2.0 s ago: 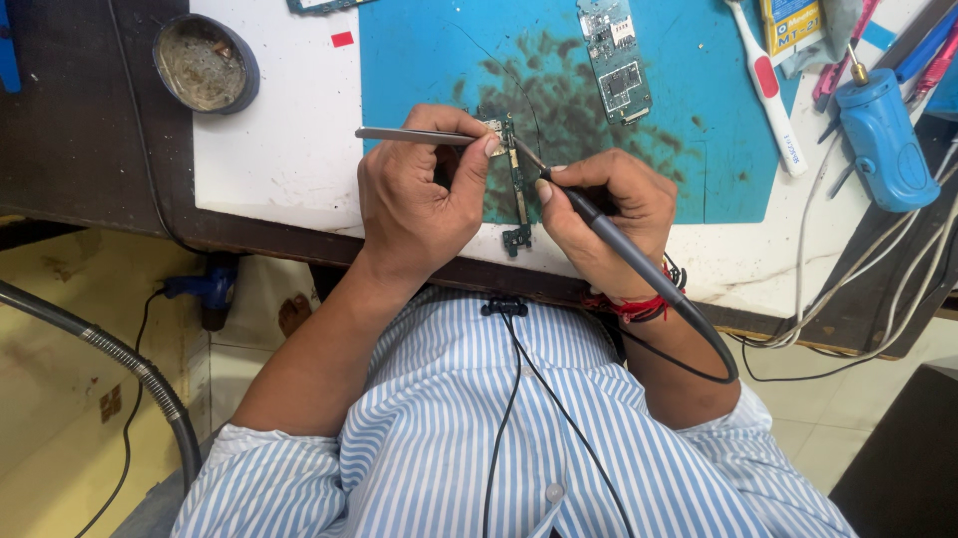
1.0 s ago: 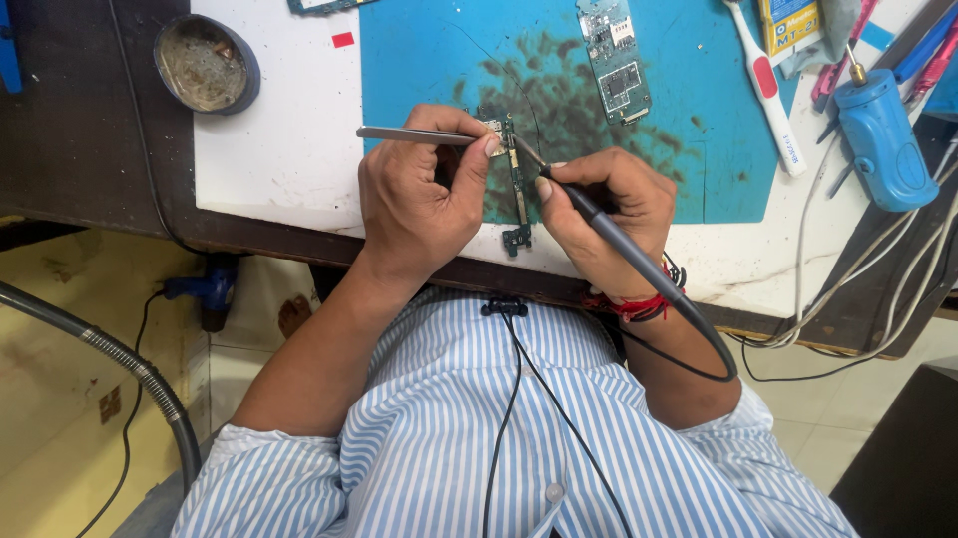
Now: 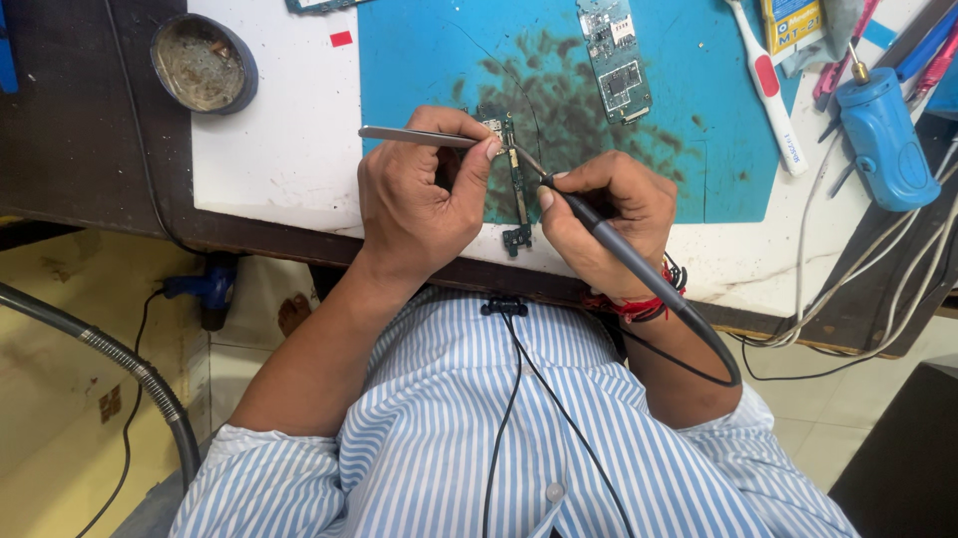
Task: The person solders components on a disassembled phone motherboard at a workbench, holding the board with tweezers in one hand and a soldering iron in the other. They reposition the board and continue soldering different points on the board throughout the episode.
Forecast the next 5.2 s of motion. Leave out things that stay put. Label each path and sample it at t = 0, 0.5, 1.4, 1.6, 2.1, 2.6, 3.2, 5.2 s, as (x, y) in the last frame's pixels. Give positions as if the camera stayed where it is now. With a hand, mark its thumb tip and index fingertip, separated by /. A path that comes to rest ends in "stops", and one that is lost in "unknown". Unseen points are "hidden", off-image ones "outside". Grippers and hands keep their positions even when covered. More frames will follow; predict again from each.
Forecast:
metal tweezers: (433, 139) (433, 138) (433, 137) (433, 138) (433, 137) (432, 137) (432, 138) (487, 75)
right hand: (549, 190)/(567, 187) (548, 190)/(566, 187) (547, 187)/(564, 181) (547, 187)/(565, 184) (549, 187)/(565, 181) (547, 187)/(563, 181) (547, 187)/(563, 181) (568, 192)/(588, 183)

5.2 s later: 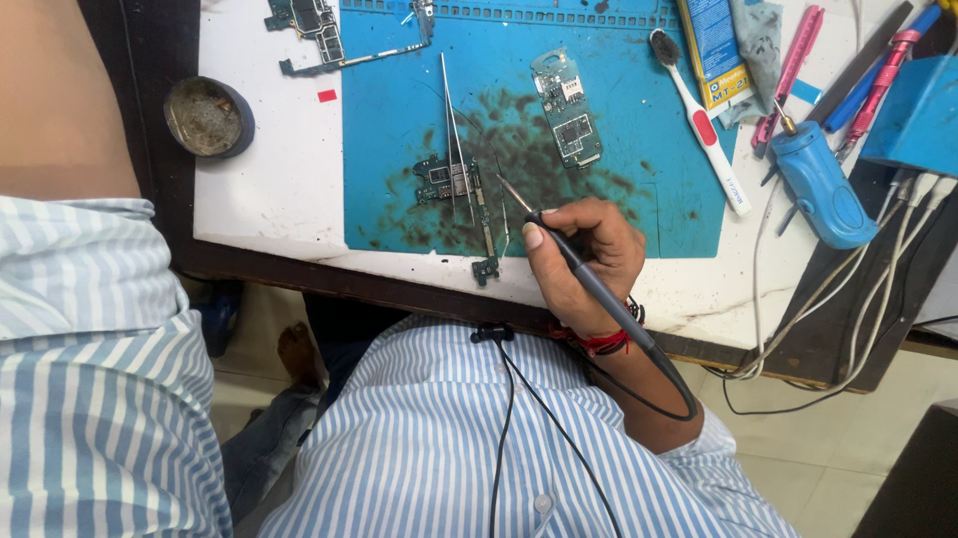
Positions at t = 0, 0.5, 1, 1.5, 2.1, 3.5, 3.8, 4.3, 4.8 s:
metal tweezers: (452, 126) (452, 126) (452, 126) (452, 126) (452, 126) (356, 183) (402, 188) (410, 184) (410, 182)
soldering iron: (584, 275) (582, 272) (598, 255) (599, 274) (617, 261) (596, 261) (585, 264) (576, 262) (575, 262)
right hand: (534, 227)/(552, 219) (535, 225)/(552, 216) (556, 199)/(566, 203) (555, 221)/(568, 220) (572, 212)/(581, 216) (550, 210)/(561, 203) (531, 222)/(546, 213) (522, 221)/(539, 217) (521, 220)/(539, 216)

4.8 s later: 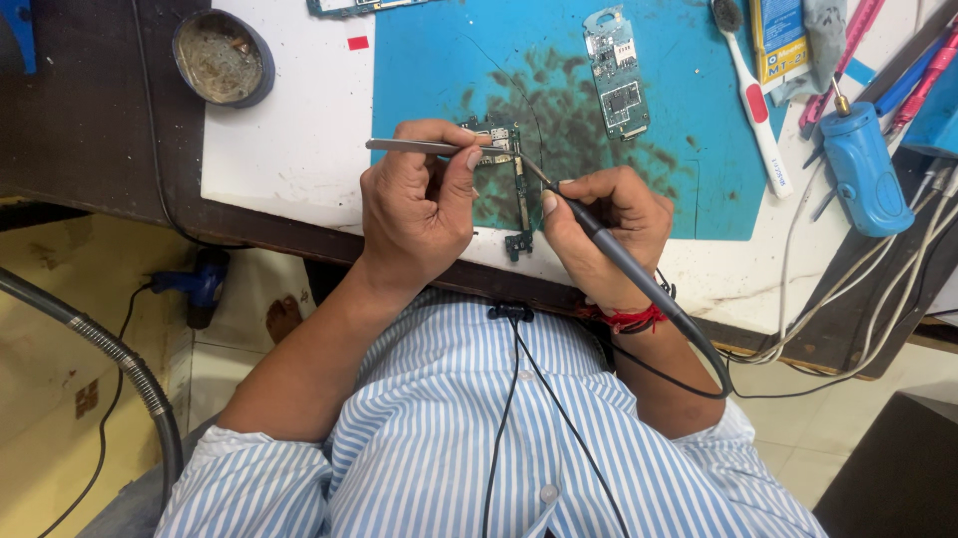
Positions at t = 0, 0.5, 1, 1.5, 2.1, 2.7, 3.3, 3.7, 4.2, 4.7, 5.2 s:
metal tweezers: (440, 148) (439, 140) (437, 137) (439, 138) (436, 138) (437, 138) (436, 137) (436, 137) (435, 136) (436, 137) (384, 142)
soldering iron: (605, 241) (605, 238) (605, 238) (604, 239) (603, 238) (603, 238) (603, 237) (602, 237) (602, 236) (602, 236) (554, 224)
left hand: (476, 146)/(464, 138) (476, 141)/(465, 129) (476, 137)/(462, 126) (475, 139)/(461, 128) (475, 139)/(461, 128) (475, 139)/(461, 128) (475, 140)/(461, 126) (475, 140)/(461, 126) (475, 139)/(461, 127) (476, 141)/(461, 128) (423, 141)/(411, 118)
right hand: (550, 195)/(569, 192) (552, 193)/(568, 190) (551, 191)/(570, 187) (551, 192)/(567, 188) (551, 191)/(567, 187) (550, 192)/(566, 187) (550, 191)/(566, 188) (550, 190)/(565, 185) (548, 189)/(564, 184) (550, 188)/(565, 183) (515, 196)/(534, 154)

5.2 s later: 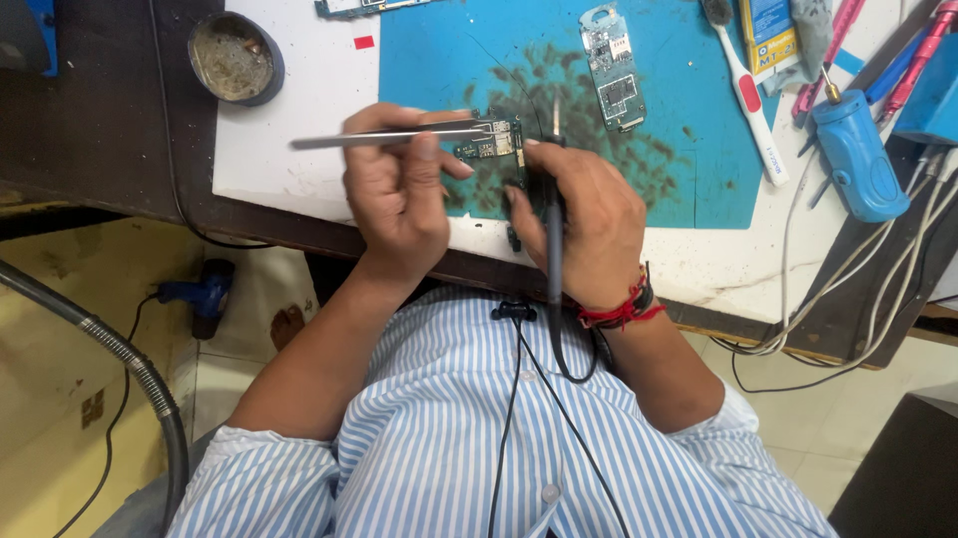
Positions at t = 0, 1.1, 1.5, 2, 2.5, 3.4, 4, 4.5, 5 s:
metal tweezers: (389, 138) (273, 122) (307, 121) (404, 153) (419, 164) (434, 171) (445, 175) stops
soldering iron: (555, 217) (500, 191) (542, 208) (556, 218) (598, 218) (600, 250) (594, 265) stops
green L-shaped phone motherboard: (509, 149) (482, 157) (504, 153) (510, 166) (511, 153) stops
left hand: (427, 137)/(414, 115) (290, 118)/(286, 98) (336, 120)/(323, 107) (445, 151)/(436, 128) (476, 169)/(461, 154) (487, 169)/(466, 160) (493, 175)/(475, 165) stops
right hand: (517, 190)/(534, 148) (448, 178)/(501, 112) (527, 199)/(517, 147) (539, 214)/(529, 158) (553, 186)/(574, 139) (551, 205)/(565, 197) (540, 217)/(556, 211) stops

